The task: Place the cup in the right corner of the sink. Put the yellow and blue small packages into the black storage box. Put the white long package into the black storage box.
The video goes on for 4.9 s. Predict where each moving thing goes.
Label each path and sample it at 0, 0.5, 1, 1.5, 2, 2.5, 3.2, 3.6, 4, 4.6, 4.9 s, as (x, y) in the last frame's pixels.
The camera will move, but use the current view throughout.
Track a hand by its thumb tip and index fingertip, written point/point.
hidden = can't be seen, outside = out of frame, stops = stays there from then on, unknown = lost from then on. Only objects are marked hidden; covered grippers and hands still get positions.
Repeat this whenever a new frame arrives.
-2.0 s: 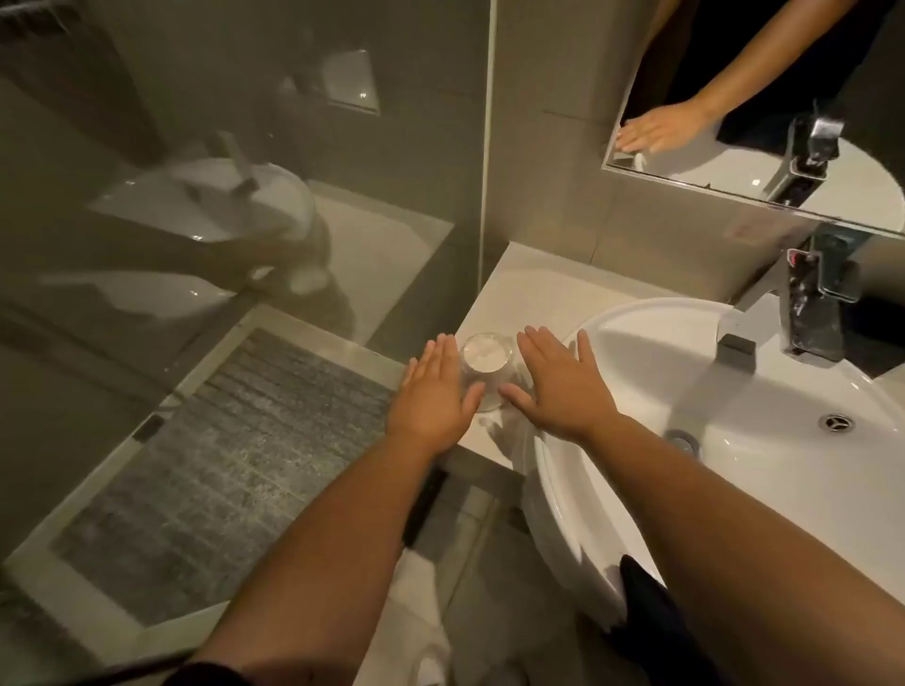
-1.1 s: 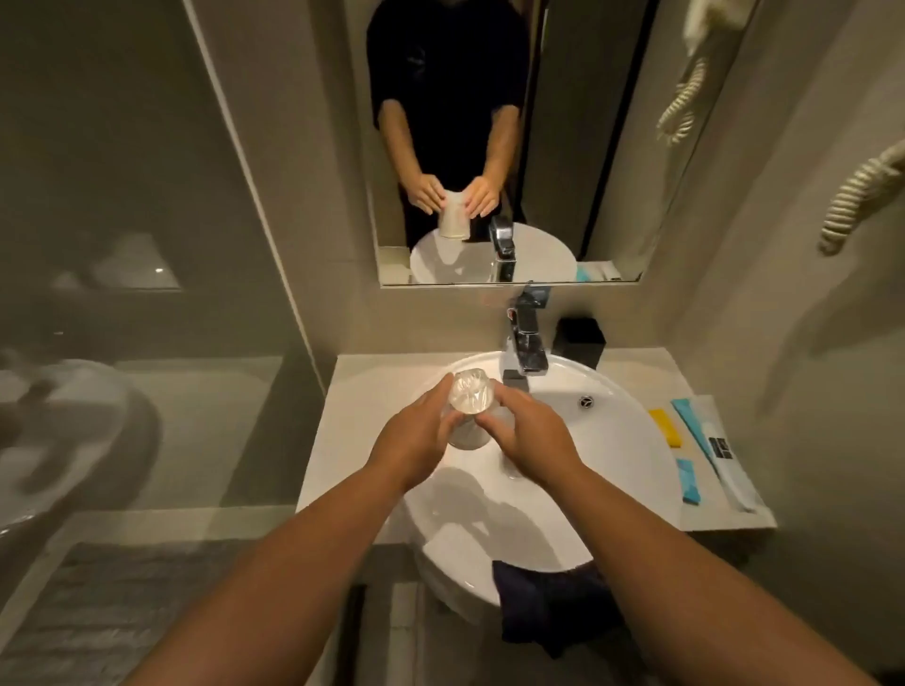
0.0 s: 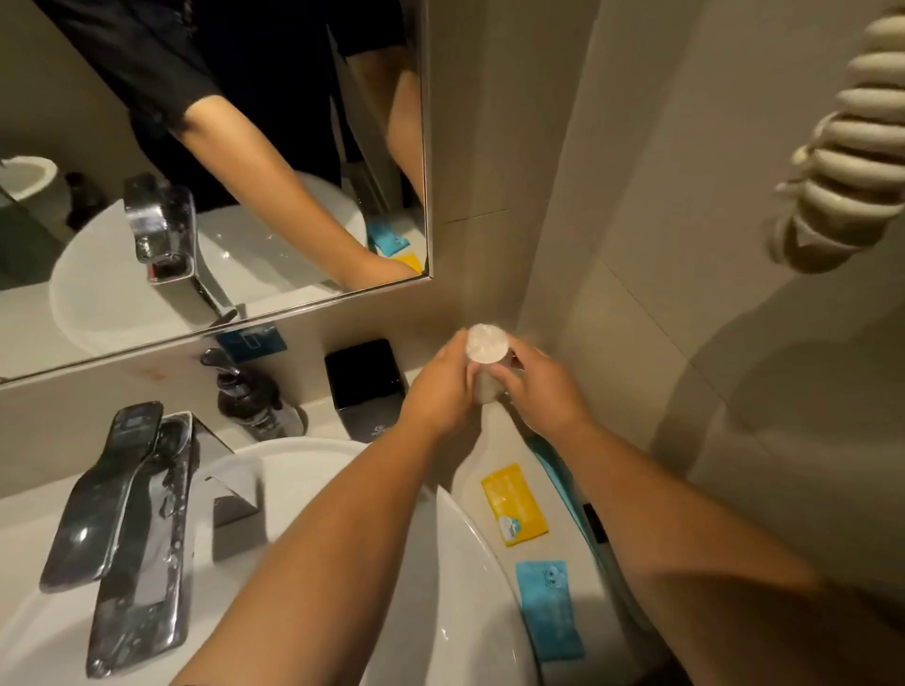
small yellow packet: (513, 504) (513, 504) (523, 522) (523, 518) (532, 435) hidden hidden (361, 362) (353, 366) stops
small blue packet: (549, 608) (549, 608) (547, 595) (564, 537) (529, 491) (372, 368) (367, 387) (365, 381) (359, 385) stops
long white package: (595, 526) (595, 526) (595, 526) (595, 526) (595, 526) (595, 526) (595, 526) (595, 526) (595, 526) (572, 480) (586, 495)
left hand: (486, 363)/(477, 331) (488, 434)/(487, 407) (509, 462)/(496, 464) (509, 482)/(502, 480) (518, 454)/(521, 472) (352, 336)/(359, 331) (334, 370)/(334, 376) (333, 362)/(318, 357) (383, 456)/(342, 410) (393, 459)/(348, 411) (390, 461)/(347, 411)
right hand: (493, 366)/(496, 337) (545, 419)/(551, 407) (543, 591)/(560, 567) (564, 531)/(578, 512) (529, 485)/(539, 460) (390, 329)/(379, 334) (385, 369)/(386, 357) (377, 353)/(384, 341) (565, 464)/(557, 466) (582, 535)/(583, 492) (581, 476)/(577, 478)

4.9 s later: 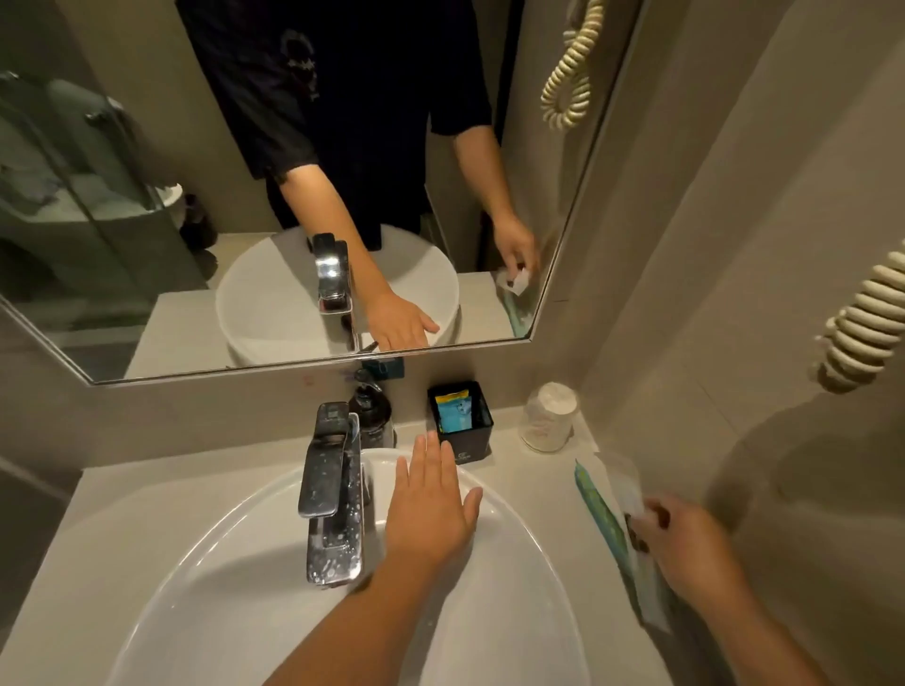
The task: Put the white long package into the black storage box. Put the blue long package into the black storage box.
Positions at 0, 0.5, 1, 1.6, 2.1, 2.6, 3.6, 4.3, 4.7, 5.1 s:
long white package: (636, 537) (478, 349) (459, 395) (459, 395) hidden hidden hidden hidden hidden hidden
long blue package: (604, 521) (604, 521) (604, 521) (589, 539) (462, 320) (459, 347) (457, 381) stops
left hand: (476, 481)/(442, 434) (468, 481)/(441, 437) (466, 478)/(440, 435) (463, 475)/(443, 435) (495, 348)/(494, 358) (457, 350)/(461, 350) (450, 393)/(438, 387) (481, 478)/(456, 436) (475, 546)/(450, 493) outside
right hand: (634, 520)/(630, 522) (478, 343)/(477, 331) (507, 391)/(515, 380) (592, 548)/(606, 565) (494, 379)/(496, 384) (475, 363)/(474, 364) (481, 398)/(480, 407) (516, 476)/(520, 432) (501, 537)/(507, 484) outside

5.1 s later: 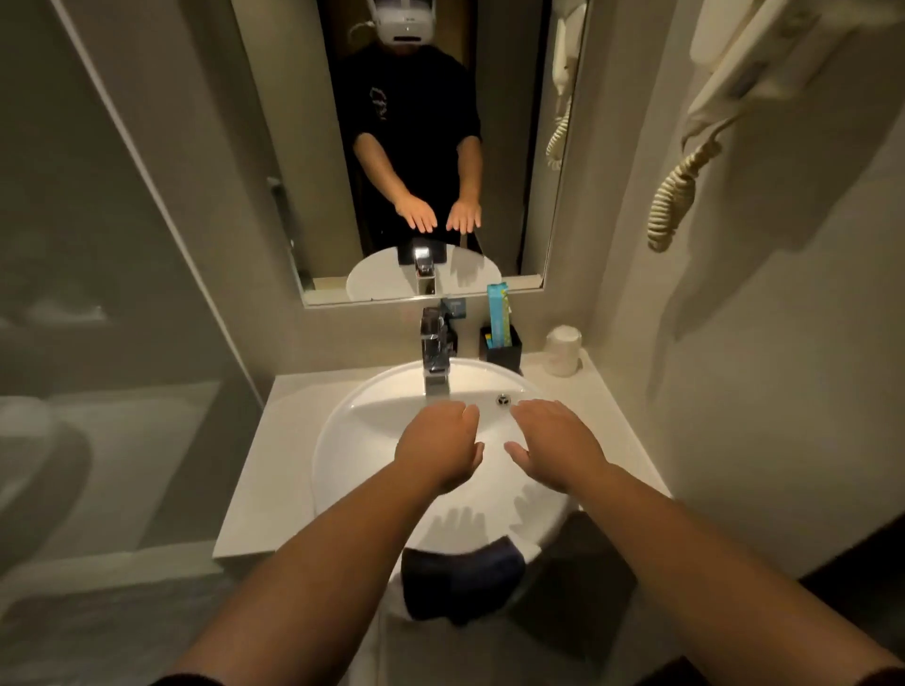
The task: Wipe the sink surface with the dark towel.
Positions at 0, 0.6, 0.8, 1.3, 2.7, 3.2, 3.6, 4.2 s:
dark navy towel: (461, 581) (461, 581) (474, 570) (474, 543) (241, 422) (311, 393) (301, 435) (265, 575)
left hand: (483, 441)/(471, 422) (440, 566)/(424, 545) (464, 616)/(448, 575) (437, 573)/(438, 563) (239, 403)/(236, 398) (282, 397)/(295, 374) (266, 438)/(279, 413) (235, 576)/(243, 538)
right hand: (502, 444)/(509, 411) (485, 574)/(485, 523) (481, 614)/(481, 574) (490, 560)/(482, 546) (383, 431)/(376, 400) (383, 436)/(379, 401) (384, 440)/(380, 401) (382, 442)/(374, 397)

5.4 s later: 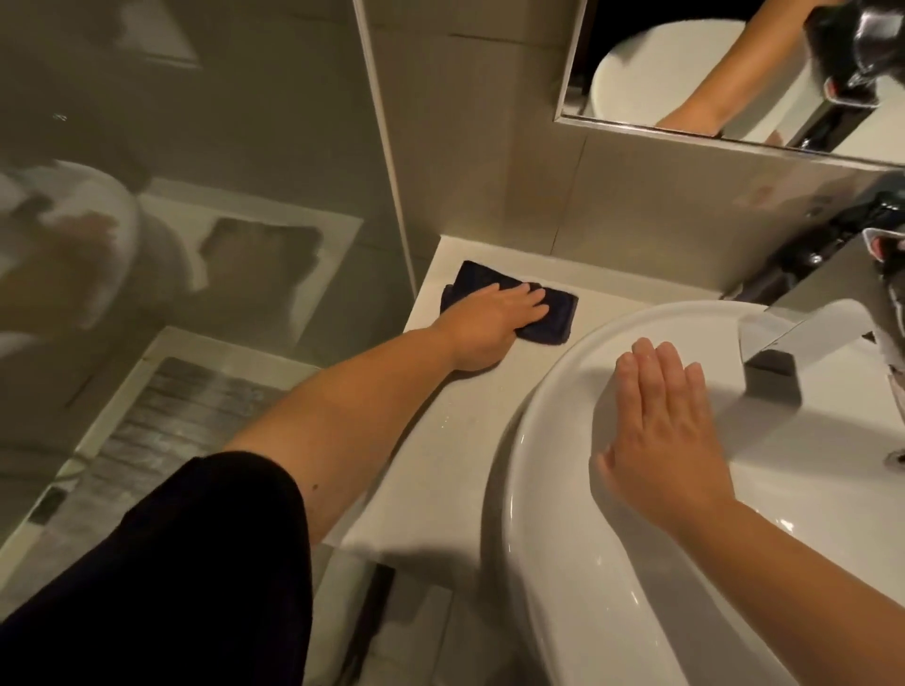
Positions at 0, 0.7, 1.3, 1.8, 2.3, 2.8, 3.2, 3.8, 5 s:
dark navy towel: (512, 303) (424, 576) (384, 639) (580, 278) (467, 390) (428, 593) outside hidden hidden
left hand: (507, 323)/(542, 299) (447, 620)/(477, 559) (354, 624)/(383, 597) (563, 288)/(596, 263) (478, 420)/(522, 390) (450, 628)/(481, 567) outside unknown
right hand: (615, 446)/(629, 358) (632, 440)/(632, 353) (634, 446)/(632, 354) (627, 436)/(639, 348) (627, 431)/(638, 348) (602, 483)/(611, 400) outside unknown

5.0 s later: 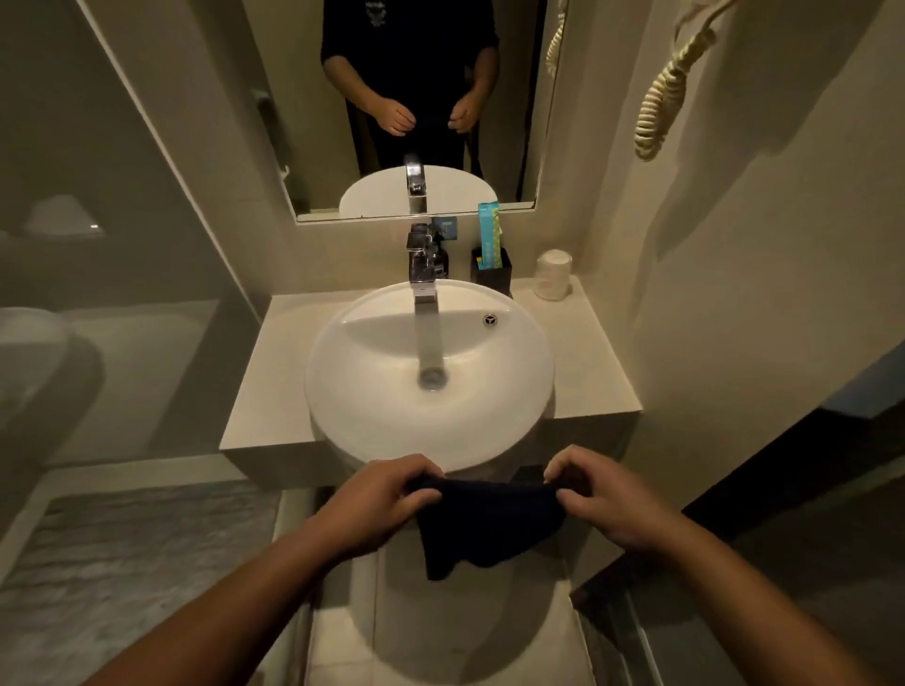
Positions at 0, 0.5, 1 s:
dark navy towel: (484, 523) (444, 465) (441, 469)
left hand: (440, 492)/(446, 485) (402, 430)/(399, 428) (421, 481)/(423, 455)
right hand: (555, 497)/(546, 487) (489, 423)/(483, 419) (457, 478)/(456, 456)

